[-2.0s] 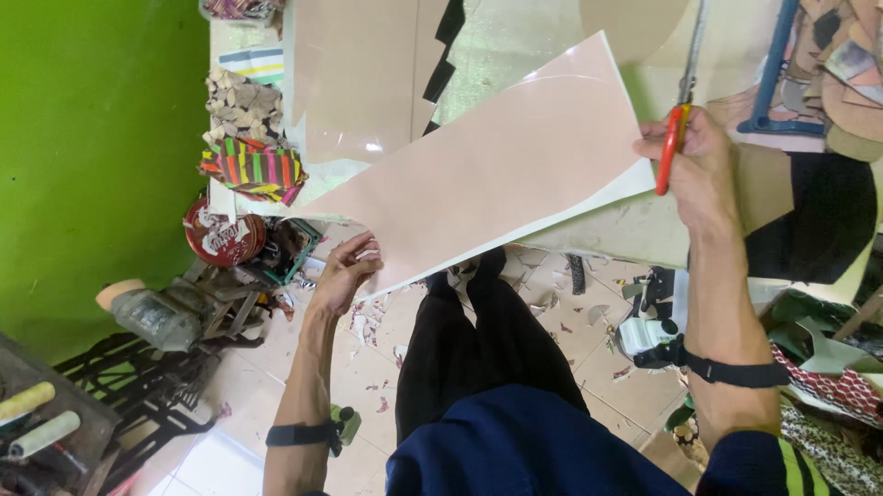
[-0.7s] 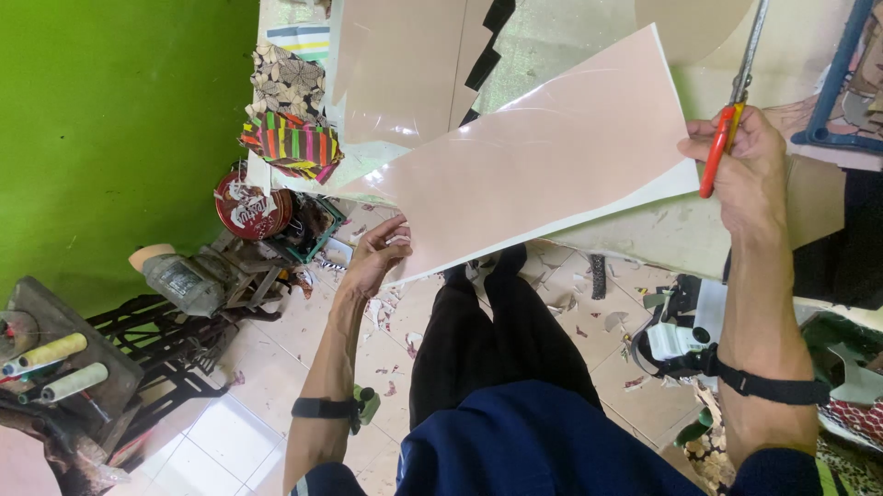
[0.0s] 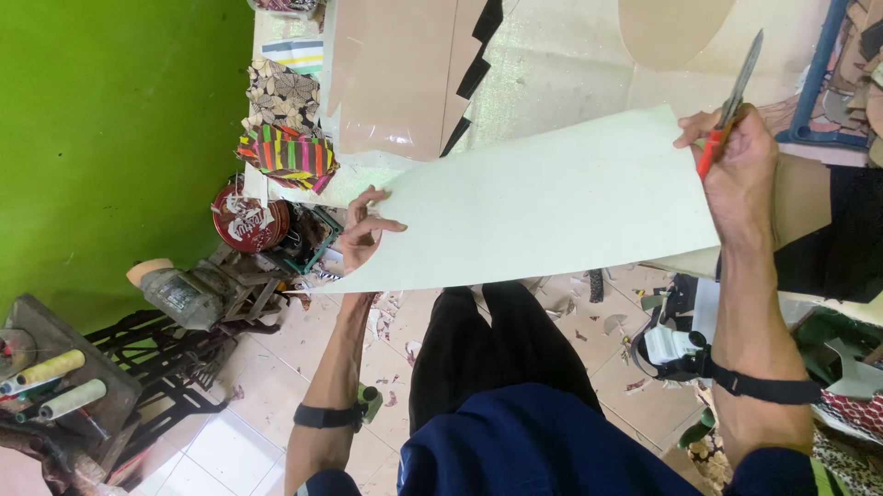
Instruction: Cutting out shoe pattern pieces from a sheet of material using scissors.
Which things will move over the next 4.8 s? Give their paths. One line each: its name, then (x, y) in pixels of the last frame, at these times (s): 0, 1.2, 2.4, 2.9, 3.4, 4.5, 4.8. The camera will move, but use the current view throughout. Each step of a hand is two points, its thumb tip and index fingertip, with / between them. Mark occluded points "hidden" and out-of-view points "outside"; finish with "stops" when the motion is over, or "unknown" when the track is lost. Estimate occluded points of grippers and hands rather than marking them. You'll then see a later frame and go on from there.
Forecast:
red and yellow handled scissors: (723, 124) (659, 156) (538, 292) (532, 283) (533, 282) (525, 273) (521, 259)
long glossy beige sheet with white backing: (531, 207) (441, 131) (455, 153) (457, 149) (455, 146) (462, 140) (470, 139)
left hand: (402, 231)/(400, 228) (454, 239)/(437, 236) (505, 251)/(494, 217) (509, 248)/(498, 213) (505, 239)/(493, 208) (490, 229)/(473, 197) (494, 234)/(479, 202)
right hand: (682, 145)/(700, 134) (627, 182)/(643, 176) (530, 304)/(530, 297) (518, 288)/(528, 303) (518, 290)/(525, 305) (514, 282)/(526, 308) (508, 265)/(521, 289)

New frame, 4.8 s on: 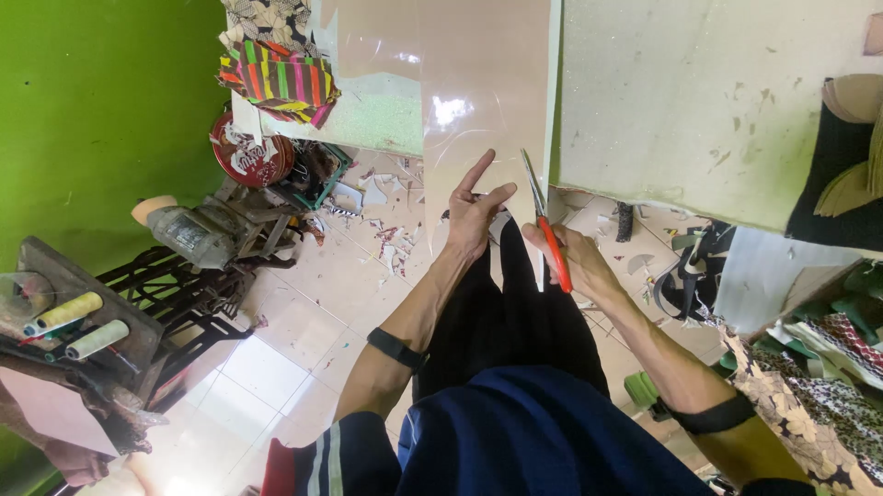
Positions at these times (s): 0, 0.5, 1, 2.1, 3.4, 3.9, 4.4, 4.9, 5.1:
red and yellow handled scissors: (542, 219) (543, 218) (538, 230) (528, 233) (525, 229) (512, 224) (509, 211) stops
long glossy beige sheet with white backing: (487, 76) (488, 74) (529, 81) (539, 83) (569, 124) (552, 131) (561, 129) (556, 132) (552, 127)
left hand: (512, 191)/(495, 152) (507, 192)/(490, 151) (507, 201)/(489, 163) (486, 192)/(465, 158) (470, 186)/(454, 143) (464, 177)/(455, 140) (470, 179)/(463, 153) (467, 178)/(460, 141) (467, 183)/(461, 136)
right hand: (527, 226)/(540, 251) (531, 228)/(554, 262) (529, 234)/(528, 265) (517, 241)/(536, 270) (513, 241)/(528, 265) (522, 224)/(498, 254) (500, 222)/(508, 246) (508, 230)/(513, 245) (503, 218)/(495, 231)

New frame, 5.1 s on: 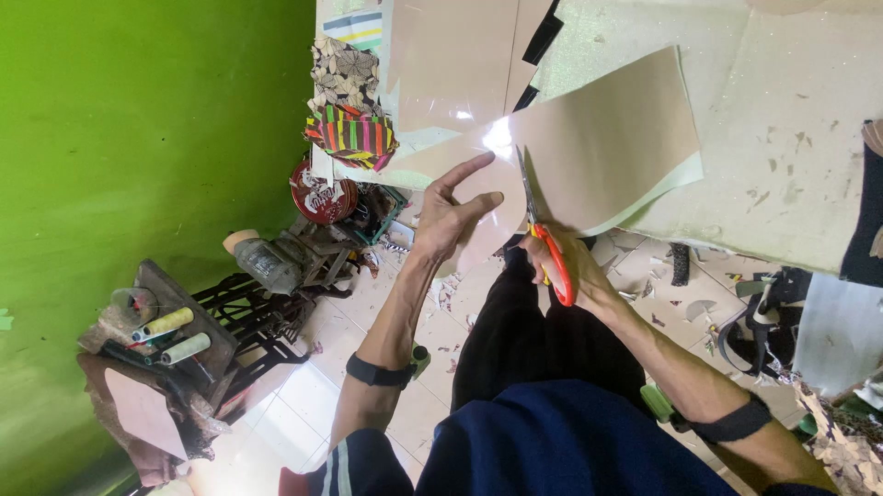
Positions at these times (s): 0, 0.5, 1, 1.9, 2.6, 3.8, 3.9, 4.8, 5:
red and yellow handled scissors: (537, 227) (539, 220) (553, 218) (553, 208) (560, 211) (543, 193) (543, 191) (878, 12) outside
long glossy beige sheet with white backing: (577, 152) (580, 146) (586, 133) (581, 131) (597, 127) (594, 130) stops
curved beige shoe pattern piece: hidden hidden hidden hidden hidden (489, 215) (487, 214) (673, 45) outside
left hand: (496, 204)/(491, 161) (498, 201)/(495, 161) (498, 195)/(502, 154) (487, 192)/(491, 152) (478, 187)/(476, 142) (493, 216)/(499, 162) (490, 213)/(498, 162) (486, 180)/(483, 173) (500, 198)/(491, 188)
right hand: (530, 237)/(525, 249) (530, 239)/(532, 227) (538, 241)/(552, 245) (545, 234)/(554, 229) (549, 250)/(567, 247) (529, 225)/(557, 230) (532, 224)/(551, 226) (754, 60)/(790, 45) outside

